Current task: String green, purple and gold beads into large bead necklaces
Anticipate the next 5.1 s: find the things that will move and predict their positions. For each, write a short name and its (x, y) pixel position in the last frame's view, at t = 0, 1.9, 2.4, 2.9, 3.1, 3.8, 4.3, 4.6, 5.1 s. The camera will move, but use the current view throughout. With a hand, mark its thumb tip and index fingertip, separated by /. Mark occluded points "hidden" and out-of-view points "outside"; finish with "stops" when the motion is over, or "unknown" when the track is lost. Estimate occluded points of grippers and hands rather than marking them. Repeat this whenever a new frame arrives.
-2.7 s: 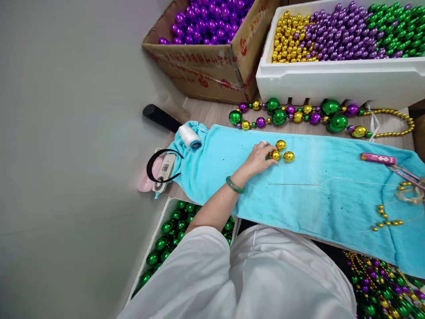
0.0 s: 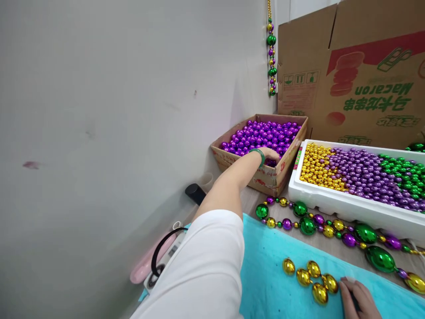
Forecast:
medium purple bead: hidden hidden hidden (290, 165) (301, 234) (288, 251) stops
left hand: (280, 169)/(283, 167) (274, 206)/(273, 209) unknown
right hand: (339, 289)/(339, 284) (349, 287)/(349, 292) (348, 286)/(347, 289) (349, 286)/(348, 290) (349, 286)/(350, 292) unknown

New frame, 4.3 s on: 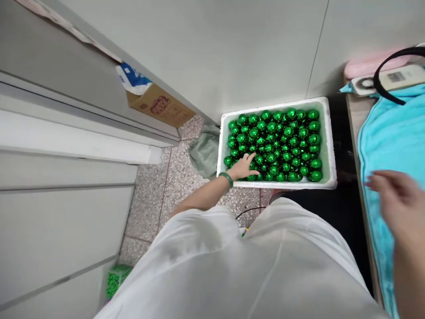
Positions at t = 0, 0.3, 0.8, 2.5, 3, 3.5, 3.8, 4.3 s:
large green bead: hidden hidden hidden hidden hidden (274, 148) outside outside
left hand: (259, 171)/(254, 152) (267, 170)/(266, 155) (274, 157)/(275, 157) (360, 72)/(350, 80) (243, 169)/(234, 160) (280, 158)/(275, 143) outside outside
right hand: (341, 172)/(340, 168) (277, 166)/(282, 153) (281, 154)/(289, 152) unknown

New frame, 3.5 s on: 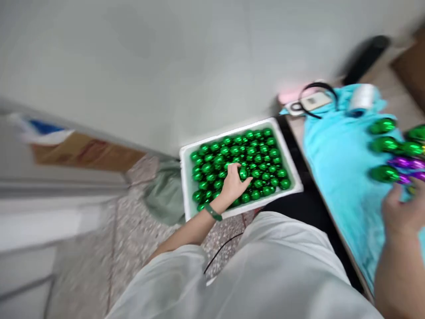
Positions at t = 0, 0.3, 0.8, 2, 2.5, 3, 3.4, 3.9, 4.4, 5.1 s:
large green bead: (243, 173) (369, 167) (394, 150) stops
long needle with white thread: (389, 227) (389, 227) (389, 227) (422, 238) outside outside outside outside outside outside
left hand: (251, 180)/(243, 167) (368, 177)/(374, 156) (385, 150)/(379, 138) outside/(424, 217) outside outside outside outside unknown
right hand: (394, 188)/(413, 179) outside outside outside outside outside outside outside outside outside

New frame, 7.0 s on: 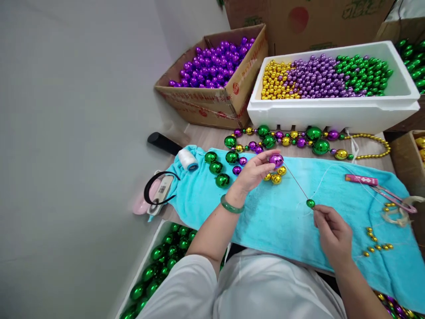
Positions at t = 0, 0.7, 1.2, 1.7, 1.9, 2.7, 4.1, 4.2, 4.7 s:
medium purple bead: (276, 160) (287, 169) (293, 172) (295, 169) (295, 167) (300, 171) (304, 181) (304, 181) (304, 187)
long needle with white thread: (298, 185) (301, 190) (303, 189) (303, 186) (302, 184) (306, 187) (301, 177) (302, 177) (300, 181)
small green bead: (311, 203) (313, 205) (315, 206) (314, 201) (314, 200) (316, 199) (312, 190) (312, 189) (312, 195)
left hand: (277, 166)/(280, 152) (284, 169)/(285, 153) (288, 172)/(290, 155) (291, 167)/(293, 155) (292, 165)/(293, 155) (296, 169)/(302, 161) (282, 78)/(278, 79) unknown
right hand: (314, 214)/(312, 211) (320, 216)/(315, 212) (320, 213)/(316, 211) (320, 209)/(315, 208) (320, 207)/(315, 205) (320, 205)/(316, 204) (317, 195)/(313, 198) (317, 194)/(311, 197) (317, 200)/(313, 203)

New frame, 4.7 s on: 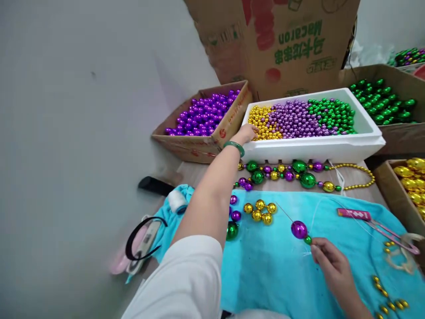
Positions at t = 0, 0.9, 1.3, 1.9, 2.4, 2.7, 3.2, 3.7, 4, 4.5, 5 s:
medium purple bead: (299, 229) (299, 237) (297, 236) (296, 237) (296, 238) (301, 238) (312, 236) (310, 240) (298, 252) stops
large green bead: (231, 230) (231, 230) (231, 230) (231, 230) (231, 230) (231, 230) (235, 233) (239, 236) (239, 241) (255, 230) (258, 226)
long needle with white thread: (294, 223) (292, 228) (290, 228) (291, 229) (292, 232) (295, 228) (306, 225) (303, 228) (292, 244) stops
small green bead: (308, 240) (309, 251) (307, 250) (306, 250) (306, 253) (310, 251) (319, 250) (318, 254) (310, 264) (312, 268) (314, 266)
small gold bead: hidden (271, 206) (267, 205) (281, 222) (287, 231) (293, 226) (306, 225) (303, 228) (289, 241) stops
left hand: (260, 126)/(258, 127) (268, 207)/(268, 200) (267, 208)/(266, 201) (285, 229)/(279, 205) (286, 228)/(287, 226) (273, 221)/(275, 217) (246, 207)/(248, 203) (247, 241)/(240, 227) (252, 249)/(242, 230) (267, 245)/(258, 218) (265, 240)/(260, 217)
right hand: (313, 248)/(311, 249) (314, 263)/(311, 261) (314, 263)/(311, 260) (310, 259)/(310, 258) (310, 259)/(311, 261) (314, 260)/(314, 262) (322, 258)/(323, 257) (320, 262)/(321, 260) (315, 272)/(315, 272) (318, 276)/(317, 276) (321, 275)/(320, 275)

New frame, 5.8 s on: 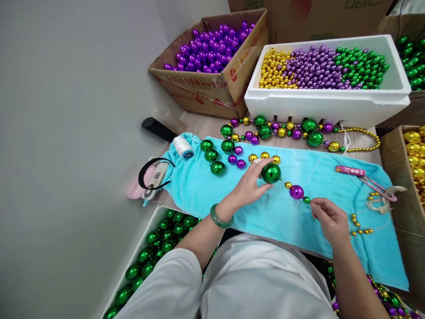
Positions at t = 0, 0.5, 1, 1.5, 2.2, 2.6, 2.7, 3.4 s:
medium purple bead: (296, 192) (294, 192) (298, 194) (292, 189) (289, 184) (294, 190) (294, 191) (296, 193)
large green bead: (270, 173) (274, 174) (271, 170) (272, 173) (265, 166) (268, 169) (268, 170) (266, 175)
long needle with white thread: (292, 188) (290, 187) (292, 188) (288, 186) (284, 179) (288, 185) (288, 186) (291, 188)
small green bead: (307, 200) (301, 201) (307, 202) (301, 198) (299, 192) (303, 196) (302, 196) (304, 199)
small gold bead: (288, 185) (288, 185) (289, 186) (284, 183) (281, 177) (286, 184) (286, 185) (290, 186)
left hand: (274, 186)/(273, 160) (270, 169)/(274, 163) (264, 165)/(272, 159) (268, 171)/(273, 160) (256, 162)/(266, 156) (257, 164)/(268, 156) (259, 165)/(269, 156) (264, 176)/(271, 160)
right hand: (312, 205)/(310, 206) (305, 205)/(303, 205) (309, 205)/(312, 203) (305, 202)/(304, 197) (308, 201)/(305, 196) (305, 198)/(306, 202) stops

